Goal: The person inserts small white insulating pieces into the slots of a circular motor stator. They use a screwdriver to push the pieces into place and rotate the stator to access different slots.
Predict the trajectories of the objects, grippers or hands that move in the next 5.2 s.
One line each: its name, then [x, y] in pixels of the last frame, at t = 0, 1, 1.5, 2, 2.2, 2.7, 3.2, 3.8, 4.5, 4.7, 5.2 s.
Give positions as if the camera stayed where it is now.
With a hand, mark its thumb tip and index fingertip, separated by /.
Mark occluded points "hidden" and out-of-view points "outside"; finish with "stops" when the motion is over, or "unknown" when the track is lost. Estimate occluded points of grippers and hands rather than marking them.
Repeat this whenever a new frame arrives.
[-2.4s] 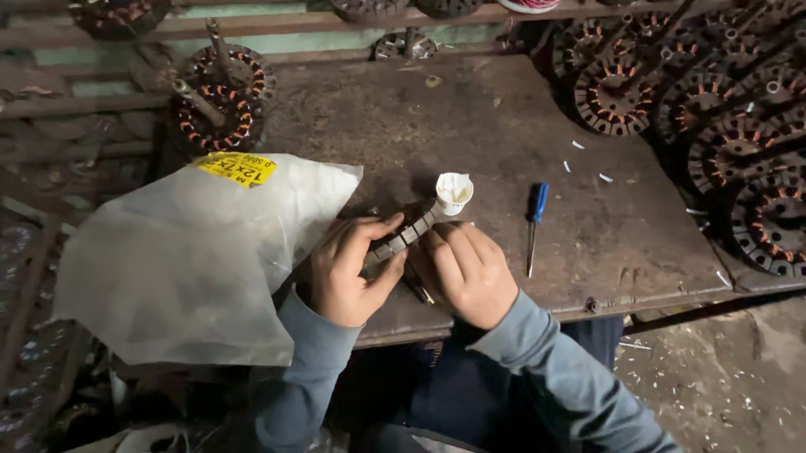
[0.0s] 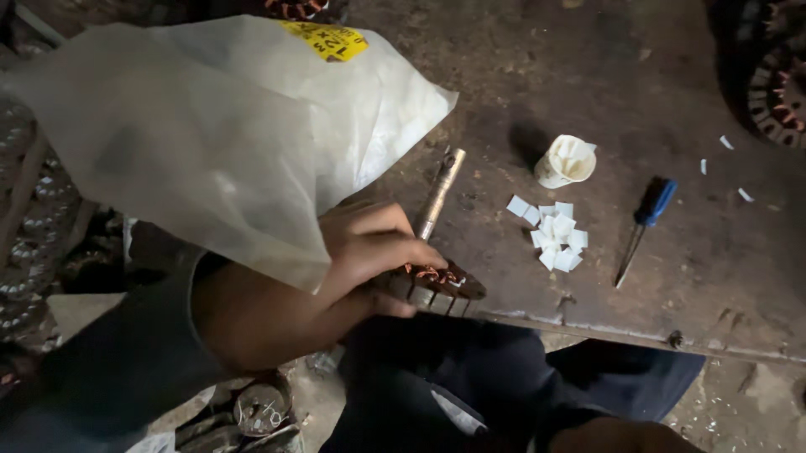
circular motor stator with shaft: [426, 284] [419, 233] [420, 231] [429, 232] [426, 230] [431, 250] [432, 255] [445, 242] [441, 254] [459, 239] [450, 236]
small white insulating piece: hidden hidden hidden hidden [513, 312] [454, 275] [451, 273] hidden hidden hidden hidden
left hand: [411, 313]/[433, 266] [415, 263]/[418, 222] [421, 257]/[415, 213] [431, 255]/[415, 212] [427, 260]/[413, 214] [433, 276]/[429, 236] [433, 279]/[429, 238] [421, 280]/[440, 225] [439, 277]/[450, 237] [436, 279]/[455, 226] [439, 272]/[446, 220]
right hand: outside [441, 278]/[452, 265] [523, 374]/[541, 338] outside/[571, 447] [523, 317]/[537, 303] [464, 299]/[482, 292] [460, 297]/[474, 293] [448, 304]/[458, 265] [471, 293]/[473, 274] [457, 279]/[468, 256] [493, 285]/[484, 262]

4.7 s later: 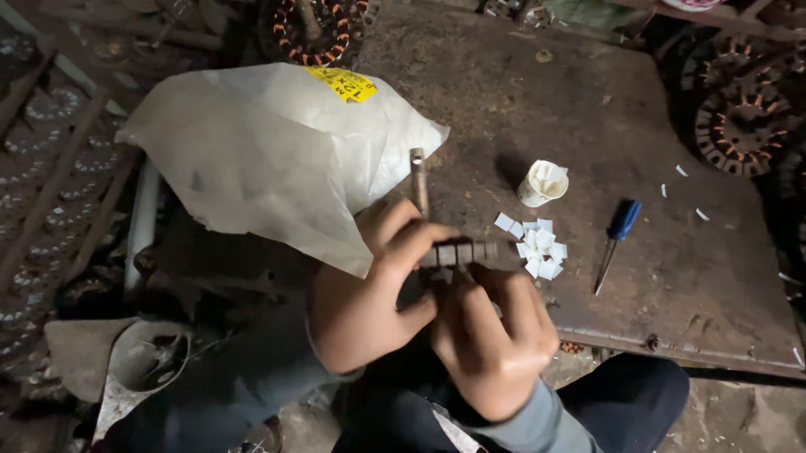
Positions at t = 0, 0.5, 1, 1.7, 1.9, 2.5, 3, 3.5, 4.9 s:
circular motor stator with shaft: [453, 254] [445, 251] [437, 265] [420, 319] [416, 321] [395, 276] [403, 293] [414, 315] [459, 293]
small white insulating piece: hidden hidden [447, 278] hidden hidden hidden hidden hidden [465, 304]
left hand: [433, 292]/[449, 241] [436, 284]/[442, 235] [448, 289]/[432, 240] [441, 363]/[426, 314] [435, 365]/[425, 320] [406, 325]/[411, 283] [411, 337]/[418, 307] [413, 342]/[422, 317] [458, 313]/[435, 272]
right hand: [453, 292]/[462, 268] [486, 299]/[476, 276] [474, 279]/[490, 252] [442, 349]/[460, 305] [439, 346]/[459, 309] [408, 340]/[436, 260] [420, 367]/[439, 279] [450, 349]/[457, 303] [613, 281]/[599, 243]

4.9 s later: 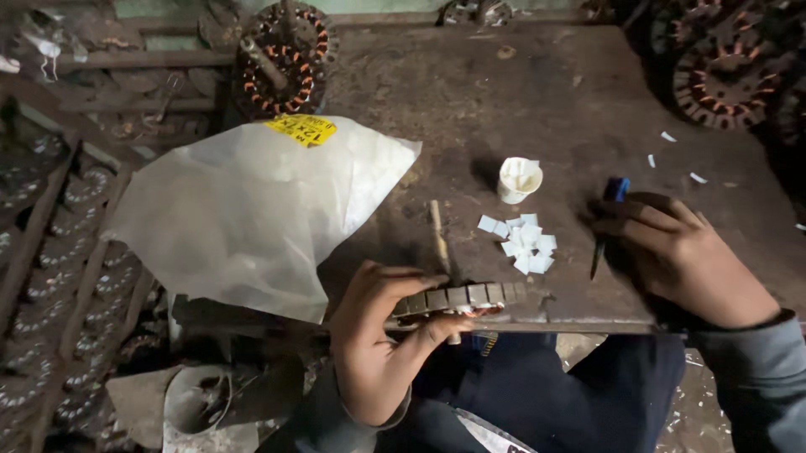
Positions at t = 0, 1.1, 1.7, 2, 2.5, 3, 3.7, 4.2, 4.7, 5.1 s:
circular motor stator with shaft: [456, 299] [468, 338] [462, 335] [457, 335] [462, 338] [461, 331] [457, 330] [446, 316] [477, 363] [482, 374]
blue-handled screwdriver: [608, 216] hidden hidden hidden hidden hidden hidden [550, 350] hidden hidden
left hand: [459, 320]/[429, 283] [501, 369]/[469, 317] [485, 365]/[462, 316] [479, 357]/[452, 313] [481, 370]/[460, 321] [479, 353]/[460, 315] [464, 359]/[457, 312] [460, 339]/[446, 292] [485, 414]/[474, 360] [500, 432]/[484, 372]
right hand: [631, 259]/[606, 223] [560, 422]/[527, 367] [550, 441]/[514, 372] [538, 430]/[496, 360] [537, 424]/[526, 394] [517, 412]/[500, 351] [546, 421]/[502, 345] [500, 405]/[542, 354] [484, 392]/[520, 342] [496, 418]/[533, 364]

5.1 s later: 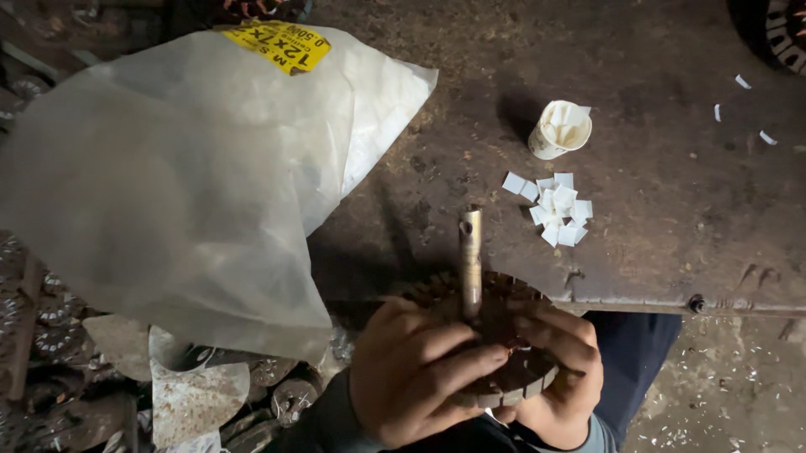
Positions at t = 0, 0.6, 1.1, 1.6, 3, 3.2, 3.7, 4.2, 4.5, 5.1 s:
circular motor stator with shaft: [485, 340] [471, 285] [436, 246] [442, 241] [435, 259] [439, 269] [463, 305] [472, 314] [480, 315] [458, 281]
blue-handled screwdriver: hidden hidden [658, 206] [623, 210] stops
small white insulating piece: hidden hidden hidden [452, 242] [436, 267] [446, 281] hidden hidden hidden hidden
small white insulating piece: hidden hidden hidden hidden hidden hidden [485, 337] [483, 320] [483, 311] [481, 293]
left hand: [502, 402]/[493, 347] [481, 321]/[481, 258] [455, 264]/[427, 220] [457, 261]/[431, 220] [452, 290]/[415, 242] [455, 304]/[422, 254] [466, 347]/[454, 282] [470, 353]/[461, 306] [481, 352]/[469, 308] [465, 307]/[437, 265]
right hand: [494, 380]/[537, 328] [509, 287]/[509, 244] [611, 212]/[633, 187] [550, 232]/[550, 198] [529, 237]/[534, 212] [558, 239]/[563, 222] [501, 356]/[514, 353] [495, 367]/[518, 366] [503, 378]/[524, 361] [523, 318]/[513, 312]

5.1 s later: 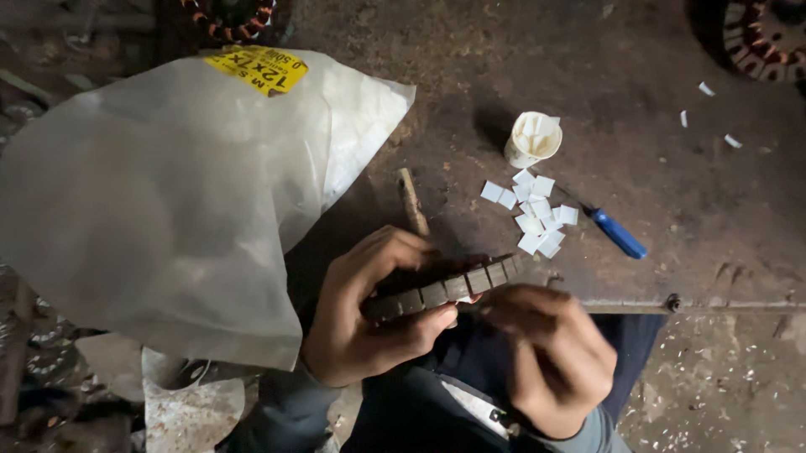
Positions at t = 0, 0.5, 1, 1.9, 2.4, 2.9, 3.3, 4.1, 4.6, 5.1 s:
circular motor stator with shaft: [443, 288] [443, 280] [446, 284] [446, 257] [452, 252] [449, 236] [448, 238] [458, 232] [462, 222] [467, 223]
small white insulating piece: [469, 299] [464, 290] [458, 298] [467, 260] [475, 254] [457, 246] [457, 249] [469, 243] [476, 239] [483, 234]
left hand: [451, 314]/[422, 273] [447, 309]/[415, 273] [448, 308]/[415, 274] [459, 278]/[438, 252] [464, 272]/[438, 241] [449, 263]/[445, 251] [445, 265]/[445, 256] [457, 264]/[458, 245] [464, 256]/[470, 237] [462, 255]/[469, 237]
right hand: [511, 324]/[500, 317] [469, 293]/[494, 287] [462, 301]/[475, 294] [478, 270]/[498, 258] [485, 258]/[505, 250] [463, 254]/[487, 249] [466, 259]/[486, 247] [487, 261]/[500, 241] [489, 247]/[502, 228] [492, 236]/[505, 230]

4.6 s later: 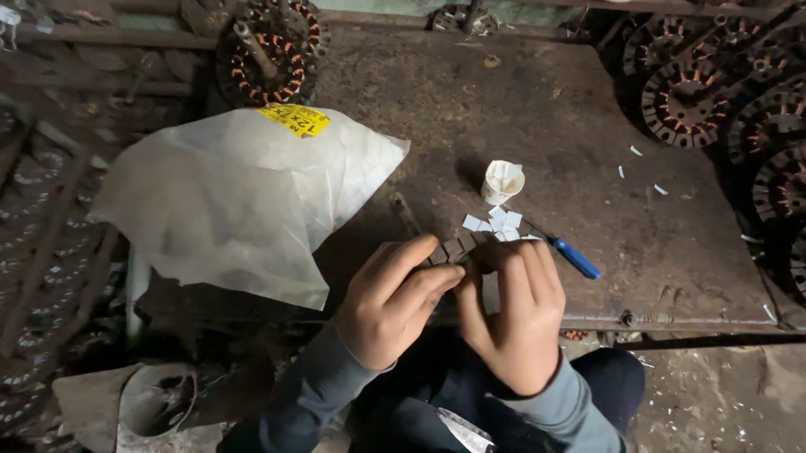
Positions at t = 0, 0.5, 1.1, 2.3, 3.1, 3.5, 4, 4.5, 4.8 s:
circular motor stator with shaft: [447, 252] [452, 253] [449, 251] [443, 265] [436, 258] [421, 277] [415, 291] [431, 302] [435, 305]
small white insulating piece: [460, 267] [465, 263] hidden [445, 278] [474, 311] [523, 344] hidden hidden hidden
left hand: [449, 283]/[454, 263] [448, 284]/[454, 263] [444, 287]/[457, 263] [426, 293]/[436, 282] [427, 285]/[441, 269] [410, 292]/[392, 262] [418, 304]/[408, 265] [437, 324]/[426, 281] [448, 329]/[434, 286]
right hand: [471, 275]/[481, 256] [474, 266]/[484, 259] [475, 276]/[484, 254] [451, 297]/[461, 277] [480, 309]/[504, 303] [538, 355]/[538, 334] [537, 264]/[534, 242] [562, 308]/[563, 299] [485, 333]/[489, 322]

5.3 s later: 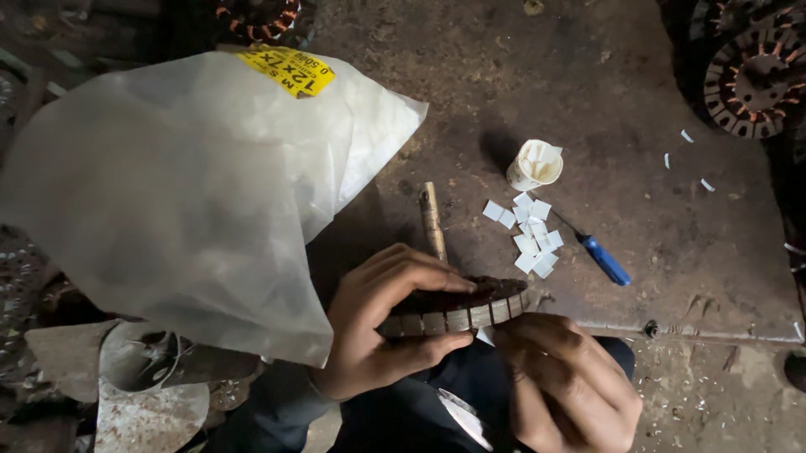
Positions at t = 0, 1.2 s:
right hand: [494, 358]/[513, 343] [491, 360]/[493, 335]

